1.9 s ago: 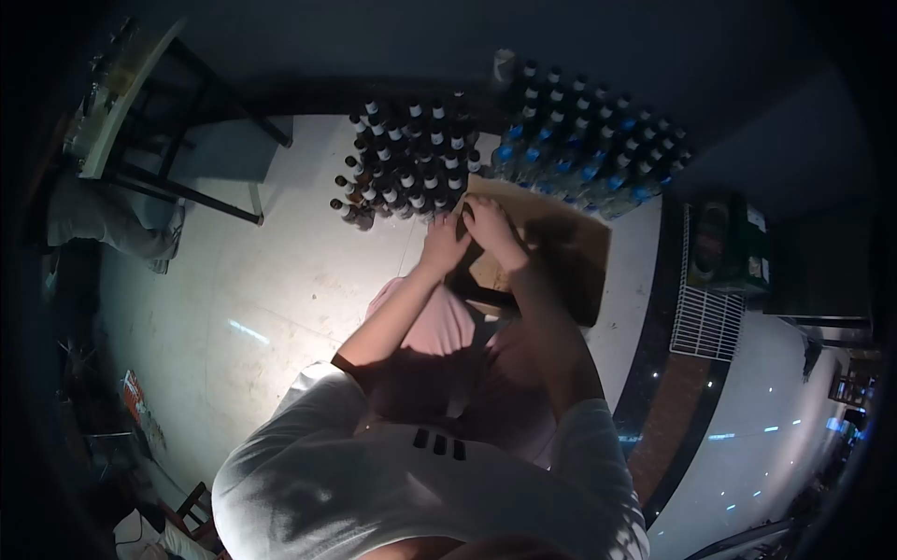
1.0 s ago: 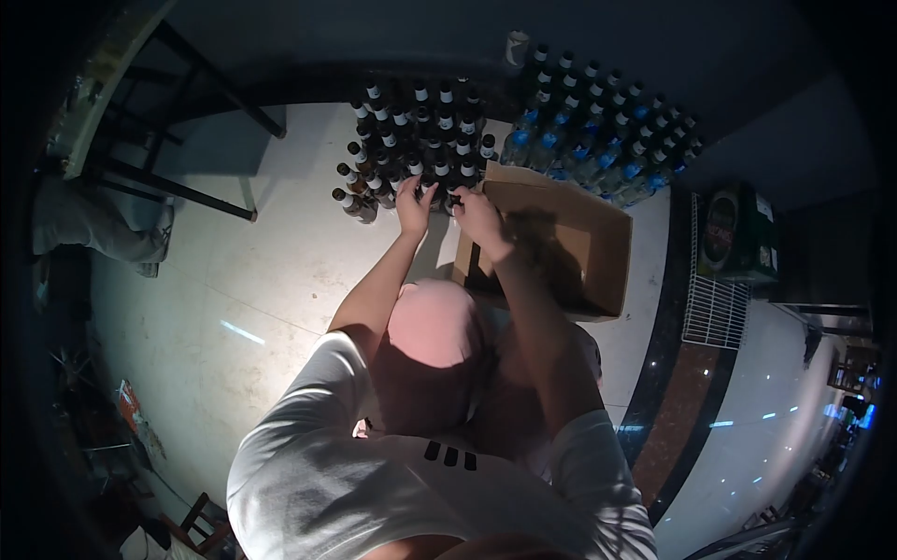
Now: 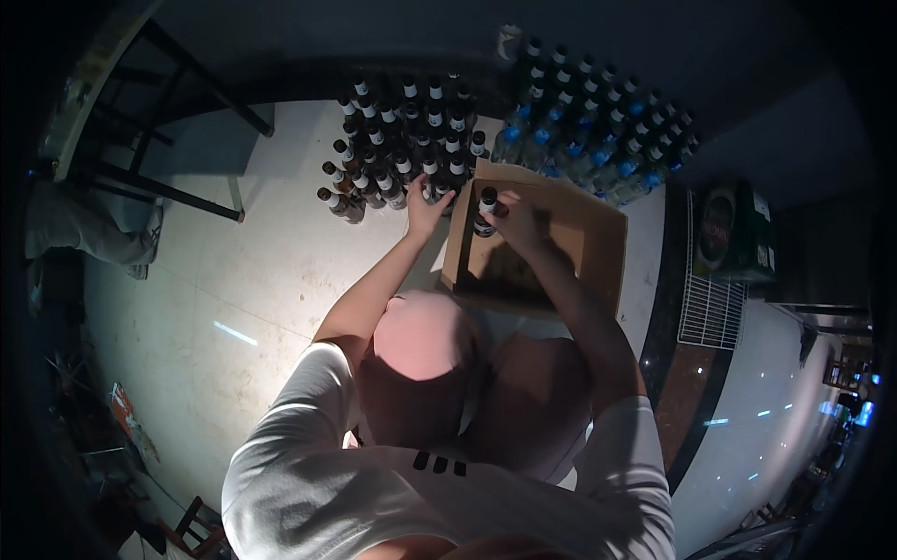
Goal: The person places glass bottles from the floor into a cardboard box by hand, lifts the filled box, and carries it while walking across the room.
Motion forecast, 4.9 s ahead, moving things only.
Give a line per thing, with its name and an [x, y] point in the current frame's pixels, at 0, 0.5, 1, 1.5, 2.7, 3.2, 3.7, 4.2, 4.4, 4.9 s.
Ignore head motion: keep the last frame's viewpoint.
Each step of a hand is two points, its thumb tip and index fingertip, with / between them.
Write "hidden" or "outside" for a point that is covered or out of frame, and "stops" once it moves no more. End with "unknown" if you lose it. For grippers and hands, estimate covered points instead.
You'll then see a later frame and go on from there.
brown glass bottle with white label: [439, 190] [441, 194] [445, 186] [508, 192] [502, 212] stops
brown glass bottle with white label: hidden hidden hidden hidden [434, 180] [418, 178] [484, 180] [540, 214] [532, 220] [529, 215]
left hand: [452, 191]/[427, 174] [448, 196]/[436, 181] [460, 190]/[448, 172] [515, 200]/[506, 177] [445, 179]/[434, 165] [435, 179]/[408, 158] [496, 188]/[479, 132] [472, 201]/[457, 177] [455, 209]/[442, 193] [426, 201]/[408, 189]
right hand: [485, 215]/[491, 202] [474, 207]/[482, 193] [478, 214]/[488, 184] [505, 201]/[514, 178] [496, 210]/[511, 203] [505, 212]/[524, 195] [478, 199]/[484, 174] [533, 217]/[542, 205] [530, 222]/[538, 212] [527, 215]/[538, 202]

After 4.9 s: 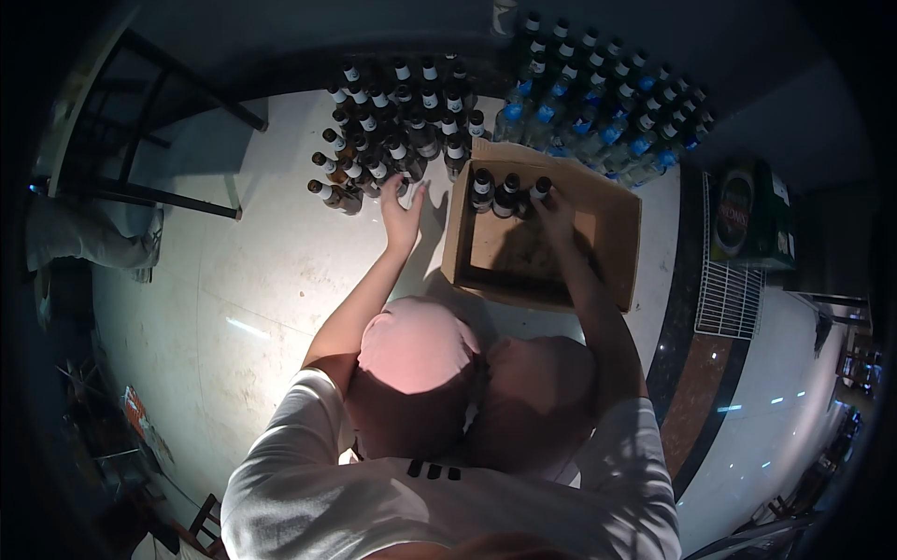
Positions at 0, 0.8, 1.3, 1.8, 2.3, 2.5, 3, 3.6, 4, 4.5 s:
brown glass bottle with white label: [401, 186] [386, 178] [448, 174] [570, 217] [560, 205] stops
brown glass bottle with white label: hidden hidden hidden [337, 200] [337, 200] [337, 200] [325, 199] [332, 202] [405, 189] [571, 218]
left hand: [422, 188]/[402, 176] [391, 170]/[374, 162] [461, 184]/[441, 163] [469, 211]/[444, 173] [429, 226]/[410, 207] [419, 224]/[401, 209] [336, 192]/[307, 192] [341, 194]/[326, 190] [421, 201]/[400, 179] [515, 222]/[506, 191]
right hand: [533, 199]/[545, 185] [446, 203]/[451, 176] [443, 193]/[451, 163] [564, 210]/[574, 207] [555, 199]/[566, 195] [555, 198]/[567, 192] [478, 201]/[499, 176] [432, 212]/[445, 189] [417, 214]/[422, 176] [562, 219]/[572, 203]

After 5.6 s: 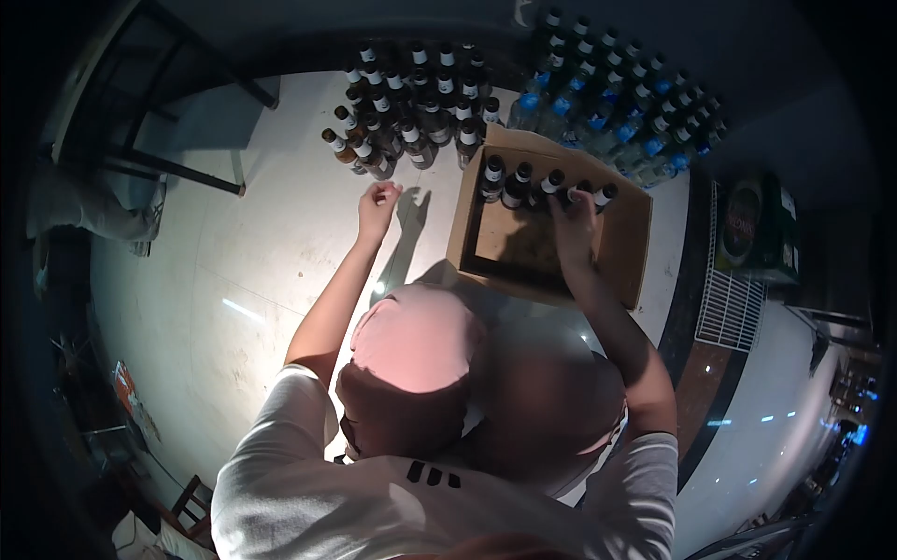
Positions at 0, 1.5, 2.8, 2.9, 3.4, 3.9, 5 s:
brown glass bottle with white label: [374, 160] [545, 192] [618, 212] stops
brown glass bottle with white label: [416, 146] [416, 146] [416, 146] [416, 146] [415, 143] [410, 142] [497, 206]
left hand: [400, 188]/[395, 187] [542, 200]/[534, 145] [397, 194]/[396, 194] [395, 187]/[394, 188] [417, 138]/[398, 125] [413, 136]/[397, 127] [499, 210]/[495, 190]
right hand: [549, 198]/[569, 193] [527, 197]/[538, 178] [601, 211]/[611, 213] [577, 203]/[586, 205] [467, 193]/[478, 172] [484, 193]/[492, 177] [540, 174]/[544, 165]

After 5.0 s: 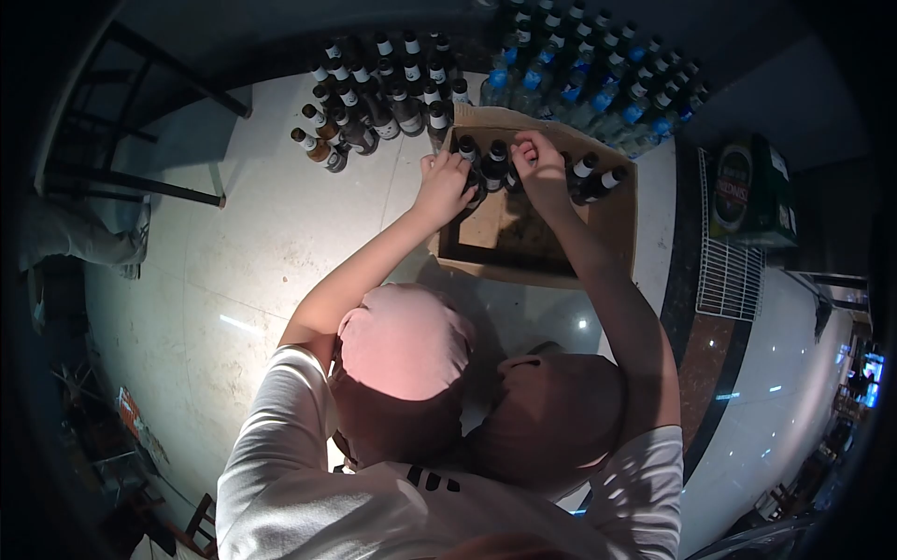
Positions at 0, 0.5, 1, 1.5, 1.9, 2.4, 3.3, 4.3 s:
brown glass bottle with white label: [406, 113] [420, 121] [422, 119] [499, 143] [506, 189] [500, 195] hidden hidden
brown glass bottle with white label: [321, 151] [321, 151] [321, 151] [321, 151] [321, 151] [321, 151] [315, 150] [544, 170]
left hand: [474, 191]/[469, 170] [438, 120]/[419, 108] [427, 105]/[410, 100] [503, 138]/[483, 116] [510, 186]/[502, 164] [500, 194]/[501, 170] [316, 137]/[297, 140] [553, 191]/[549, 154]
right hand: [512, 147]/[516, 138] [481, 173]/[485, 162] [495, 163]/[500, 154] [532, 141]/[535, 138] [548, 150]/[549, 147] [535, 155]/[536, 151] [443, 179]/[442, 173] [578, 116]/[573, 108]

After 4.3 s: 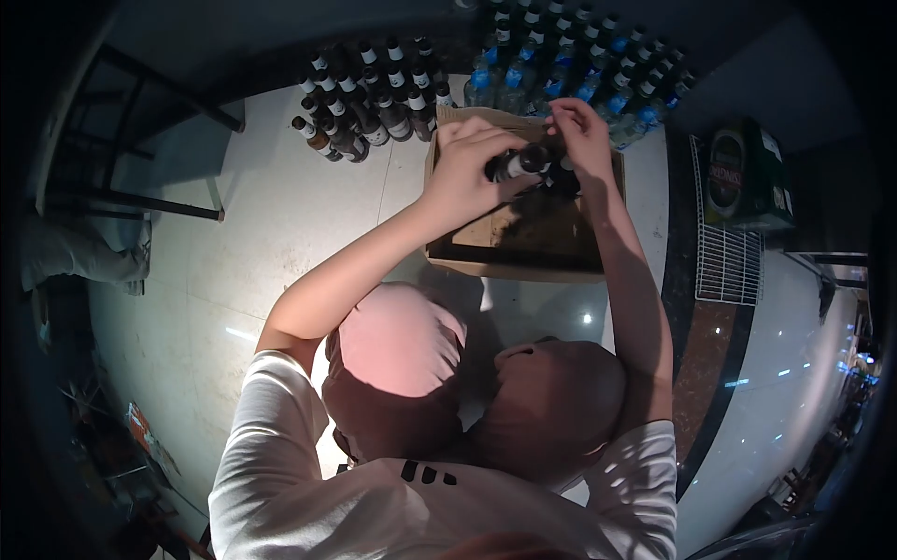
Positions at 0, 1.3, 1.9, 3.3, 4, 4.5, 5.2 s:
brown glass bottle with white label: [519, 165] [517, 191] hidden [513, 191] stops
brown glass bottle with white label: [345, 139] [345, 139] [338, 139] [503, 141] [554, 193] [542, 195] [536, 195]
left hand: [530, 185]/[523, 150] [503, 197]/[506, 163] [337, 128]/[319, 129] [506, 129]/[493, 94] [562, 201]/[560, 179] [543, 207]/[545, 174] [314, 132]/[298, 136]
right hand: [555, 109]/[550, 102] [538, 177]/[541, 172] [443, 196]/[446, 189] [576, 132]/[575, 128] [616, 153]/[616, 155] [575, 168]/[578, 166] [426, 177]/[427, 167]

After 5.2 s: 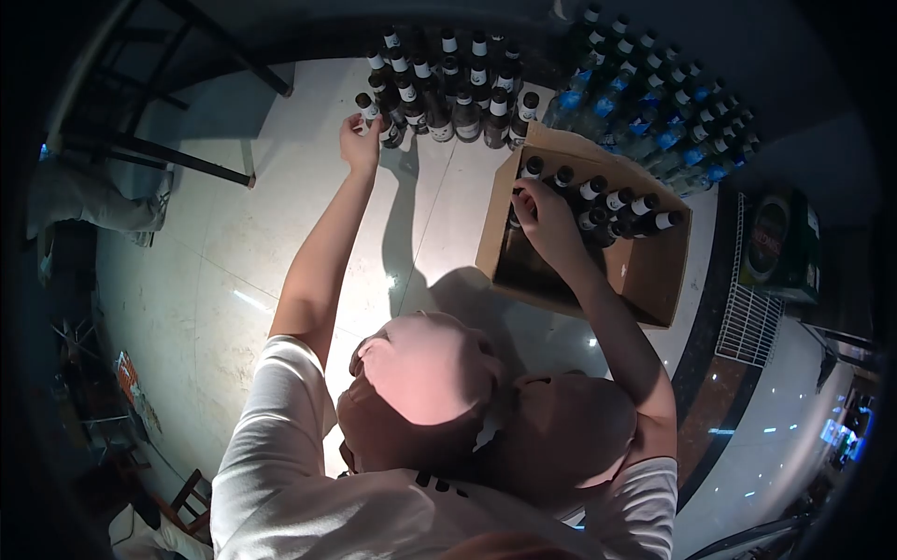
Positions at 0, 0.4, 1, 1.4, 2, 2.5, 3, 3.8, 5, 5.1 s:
open cardboard box: [587, 227] [587, 227] [587, 227] [587, 227] [587, 227] [587, 227] [590, 231] [573, 228] [412, 209] [416, 209]
brown glass bottle with white label: [377, 119] [378, 121] [485, 150] [631, 218] [648, 244] [642, 241] [644, 251] stops
left hand: [379, 114]/[360, 115] [384, 111]/[364, 109] [491, 156]/[466, 133] [629, 232]/[623, 197] [592, 226]/[586, 204] [581, 213]/[578, 200] [535, 203]/[522, 192] [489, 213]/[479, 211] [315, 235]/[310, 242] [317, 234]/[313, 241]
right hand: [513, 200]/[514, 189] [524, 205]/[526, 195] [510, 190]/[525, 143] [611, 226]/[631, 194] [636, 240]/[647, 229] [629, 236]/[636, 228] [659, 239]/[683, 224] [667, 262]/[668, 263] [497, 187]/[500, 188] [503, 191]/[505, 191]

